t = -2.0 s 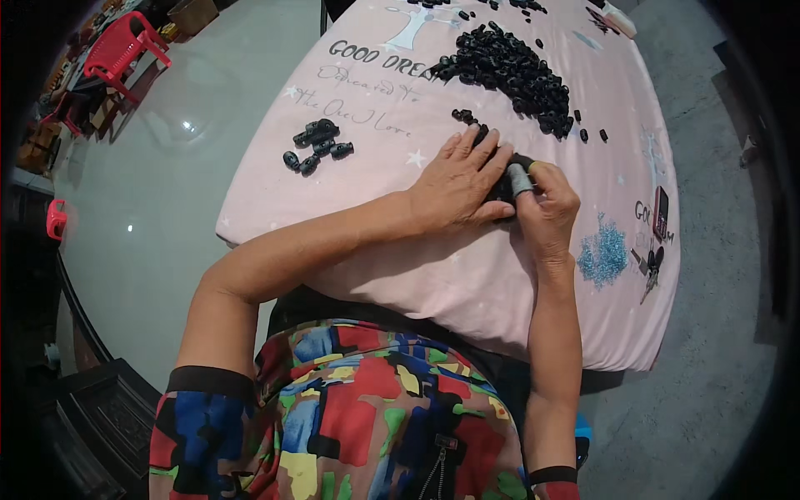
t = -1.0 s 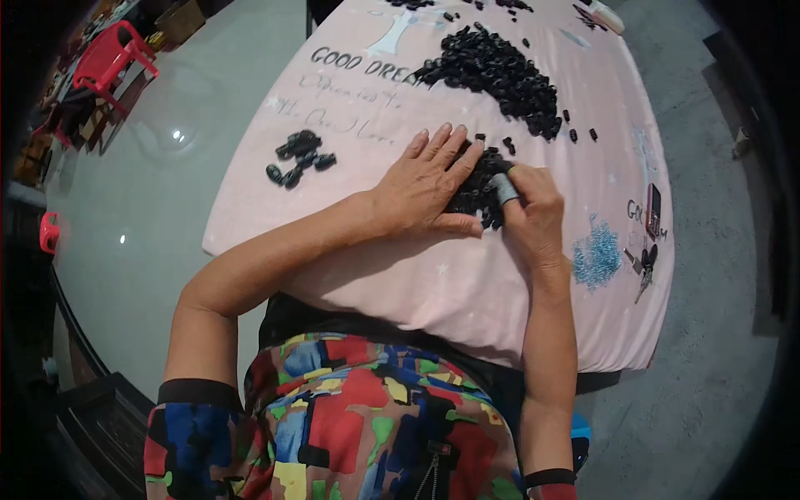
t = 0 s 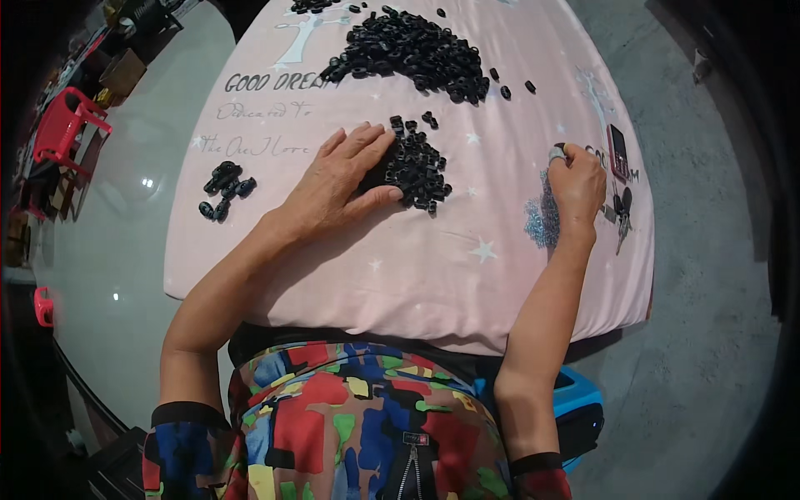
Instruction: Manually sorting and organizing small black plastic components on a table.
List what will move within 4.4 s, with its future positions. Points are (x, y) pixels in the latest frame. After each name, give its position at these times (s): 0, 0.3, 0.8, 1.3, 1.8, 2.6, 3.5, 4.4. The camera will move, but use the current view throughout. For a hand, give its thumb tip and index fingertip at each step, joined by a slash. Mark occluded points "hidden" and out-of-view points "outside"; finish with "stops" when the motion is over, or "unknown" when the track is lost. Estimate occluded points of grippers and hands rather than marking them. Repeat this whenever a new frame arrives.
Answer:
tiny translucent blue ring: hidden hidden hidden hidden (440, 162) (439, 163) (470, 143) hidden
left hand: (391, 193)/(390, 131) (396, 193)/(396, 135) (396, 192)/(394, 135) (395, 181)/(390, 119) (436, 175)/(429, 166) (429, 166)/(432, 166) (425, 160)/(429, 172) (394, 154)/(386, 115)
right hand: (563, 158)/(563, 161) (549, 170)/(549, 165) (542, 173)/(546, 172) (542, 149)/(533, 141) (451, 159)/(444, 150) (458, 169)/(445, 152) (482, 145)/(476, 133) (439, 168)/(440, 168)

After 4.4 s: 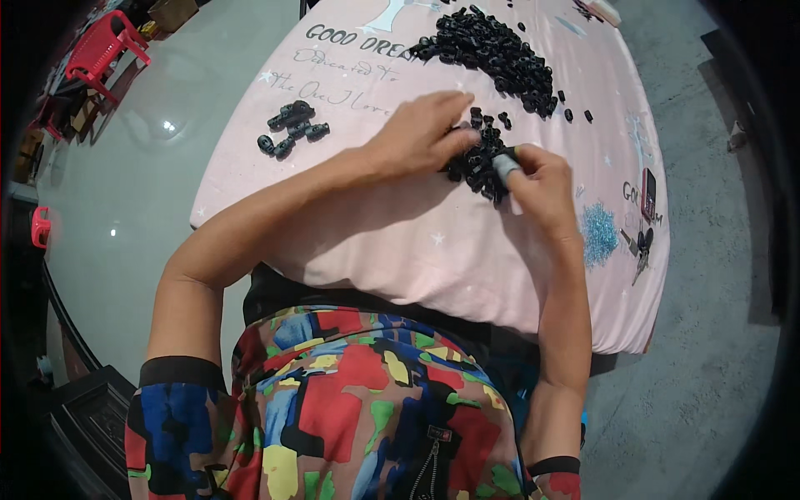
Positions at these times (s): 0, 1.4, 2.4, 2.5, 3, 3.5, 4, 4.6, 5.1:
left hand: (473, 137)/(471, 101) (484, 157)/(489, 118) (458, 123)/(455, 103) (446, 114)/(447, 91) (453, 140)/(463, 119) (459, 150)/(471, 136) (459, 158)/(463, 145) (461, 143)/(467, 135) (445, 111)/(457, 101)
right hand: (504, 163)/(504, 164) (516, 137)/(512, 132) (507, 138)/(504, 132) (511, 139)/(508, 133) (505, 144)/(501, 140) (504, 144)/(500, 144) (502, 144)/(499, 143) (504, 145)/(500, 142) (504, 141)/(501, 137)

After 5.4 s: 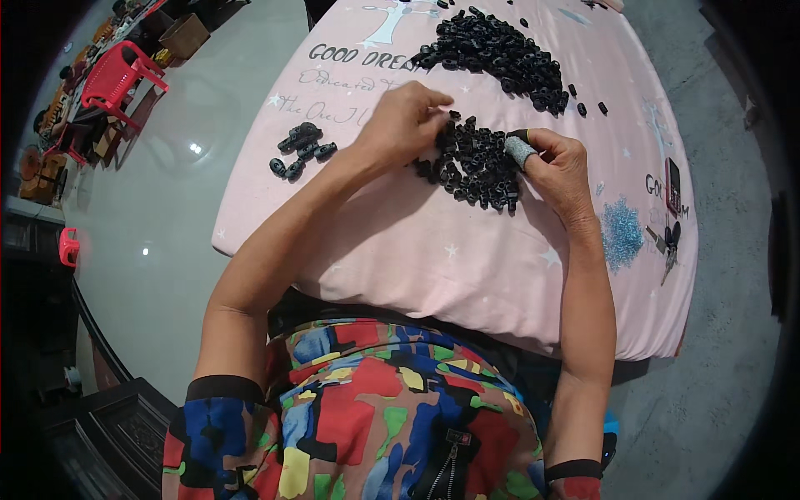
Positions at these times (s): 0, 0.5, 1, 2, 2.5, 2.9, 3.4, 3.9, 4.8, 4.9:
black oval plastic shell: hidden hidden hidden (472, 122) (482, 130) (487, 134) (487, 125) (426, 80) (437, 94) (440, 98)
left hand: (441, 111)/(449, 101) (440, 71)/(448, 57) (466, 78)/(464, 73) (464, 117)/(478, 108) (475, 127)/(483, 124) (480, 133)/(488, 130) (476, 130)/(486, 123) (416, 82)/(426, 80) (435, 100)/(439, 95) (436, 102)/(442, 96)
right hand: (516, 145)/(513, 141) (516, 144)/(513, 141) (520, 144)/(515, 136) (517, 138)/(508, 128) (516, 141)/(507, 122) (513, 150)/(503, 131) (518, 145)/(504, 121) (494, 158)/(497, 147) (474, 169)/(476, 161) (469, 176)/(470, 168)

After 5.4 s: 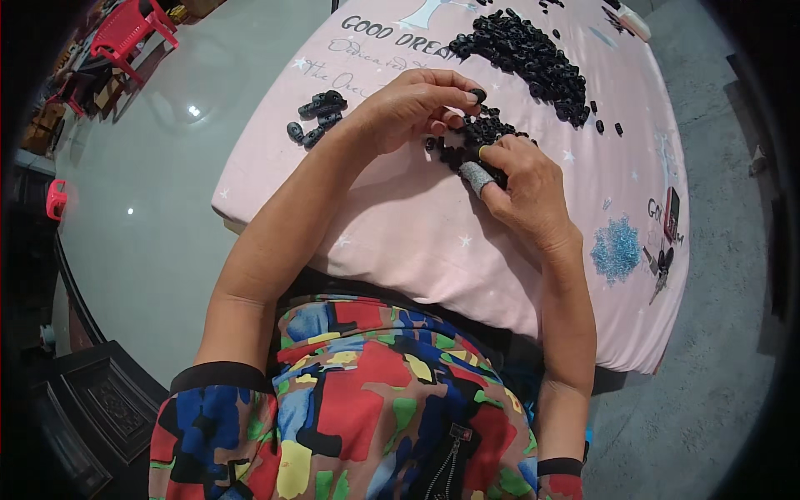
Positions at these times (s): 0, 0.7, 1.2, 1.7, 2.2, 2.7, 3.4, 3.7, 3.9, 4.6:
black oval plastic shell: (478, 95) (475, 95) (478, 99) hidden hidden hidden (502, 143) (499, 145) stops
left hand: (475, 99)/(479, 94) (473, 99)/(476, 94) (476, 105)/(480, 99) (483, 119)/(490, 114) (502, 135)/(507, 131) (503, 141)/(507, 136) (501, 146)/(505, 141) (498, 148)/(503, 143) (497, 150)/(502, 145) (491, 152)/(494, 147)
right hand: (488, 174)/(487, 165) (502, 172)/(499, 159) (497, 180)/(489, 160) (519, 142)/(513, 133) (527, 139)/(520, 124) (523, 144)/(515, 131) (515, 147)/(512, 141) (515, 150)/(510, 145) (514, 153)/(508, 146) (513, 161)/(505, 151)

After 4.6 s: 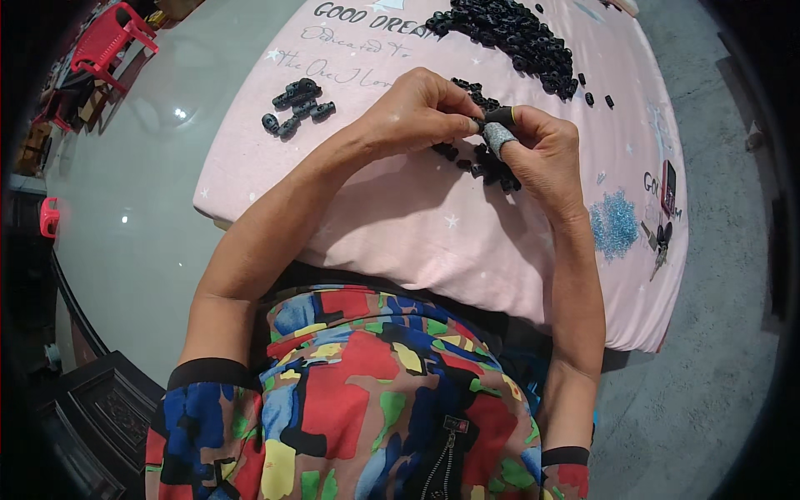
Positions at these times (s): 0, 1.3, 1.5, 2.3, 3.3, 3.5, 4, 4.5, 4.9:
black oval plastic shell: (480, 125) hidden hidden (496, 105) (500, 111) (501, 111) hidden hidden hidden
left hand: (475, 128)/(479, 123) (486, 114)/(489, 111) (487, 109)/(489, 109) (487, 105)/(491, 106) (495, 110)/(495, 128) (495, 112)/(495, 128) (499, 108)/(498, 120) (310, 79)/(307, 73) (407, 112)/(401, 73)
right hand: (499, 136)/(490, 127) (508, 121)/(500, 104) (511, 121)/(505, 100) (495, 125)/(503, 96) (510, 128)/(516, 108) (505, 128)/(512, 113) (503, 131)/(507, 97) (496, 127)/(508, 105) (515, 124)/(518, 110)

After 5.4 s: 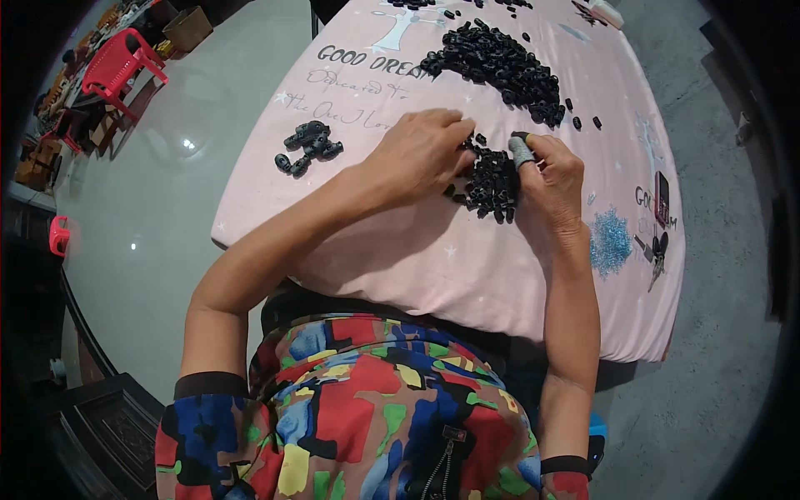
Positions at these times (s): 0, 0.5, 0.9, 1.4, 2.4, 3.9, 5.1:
black oval plastic shell: hidden hidden hidden hidden (471, 128) (472, 151) hidden
left hand: (466, 155)/(472, 118) (500, 160)/(501, 154) (519, 174)/(522, 164) (506, 104)/(510, 92) (475, 136)/(477, 125) (470, 157)/(475, 142) (520, 165)/(517, 179)
right hand: (519, 156)/(519, 146) (557, 142)/(561, 152) (555, 149)/(558, 154) (602, 156)/(602, 154) (610, 182)/(614, 187) (593, 184)/(586, 184) (538, 157)/(530, 146)

